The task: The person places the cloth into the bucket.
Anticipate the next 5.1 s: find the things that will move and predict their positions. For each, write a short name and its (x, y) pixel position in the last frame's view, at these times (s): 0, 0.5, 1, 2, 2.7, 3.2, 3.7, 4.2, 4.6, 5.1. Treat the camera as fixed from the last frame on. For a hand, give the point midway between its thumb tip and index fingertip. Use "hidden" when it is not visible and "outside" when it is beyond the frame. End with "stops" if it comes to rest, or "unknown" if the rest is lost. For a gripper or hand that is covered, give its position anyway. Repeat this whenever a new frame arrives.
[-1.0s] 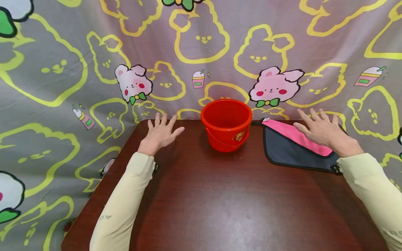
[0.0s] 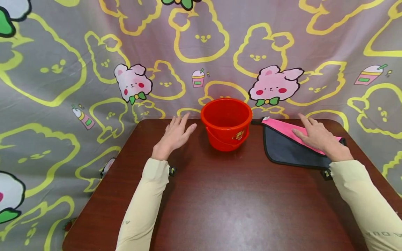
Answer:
pink and dark gray cloth: (300, 145) (300, 145) (300, 145) (300, 147) (299, 142) (294, 136) (284, 132) (279, 118) (276, 111) (260, 100)
left hand: (192, 120) (197, 116) (204, 118) (209, 118) stops
right hand: (297, 122) (298, 124) (294, 132) (296, 147) (305, 131) (305, 126) (294, 122) (296, 109) (291, 100) (273, 90)

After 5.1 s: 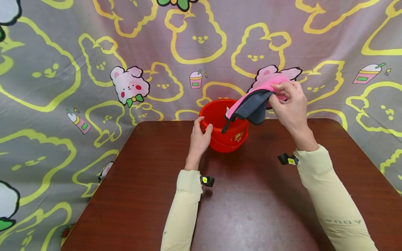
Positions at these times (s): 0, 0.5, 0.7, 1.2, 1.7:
pink and dark gray cloth: (258, 101) (246, 95) (242, 95) (235, 104) (232, 114)
right hand: (271, 90) (260, 82) (258, 81) (250, 92) (242, 101)

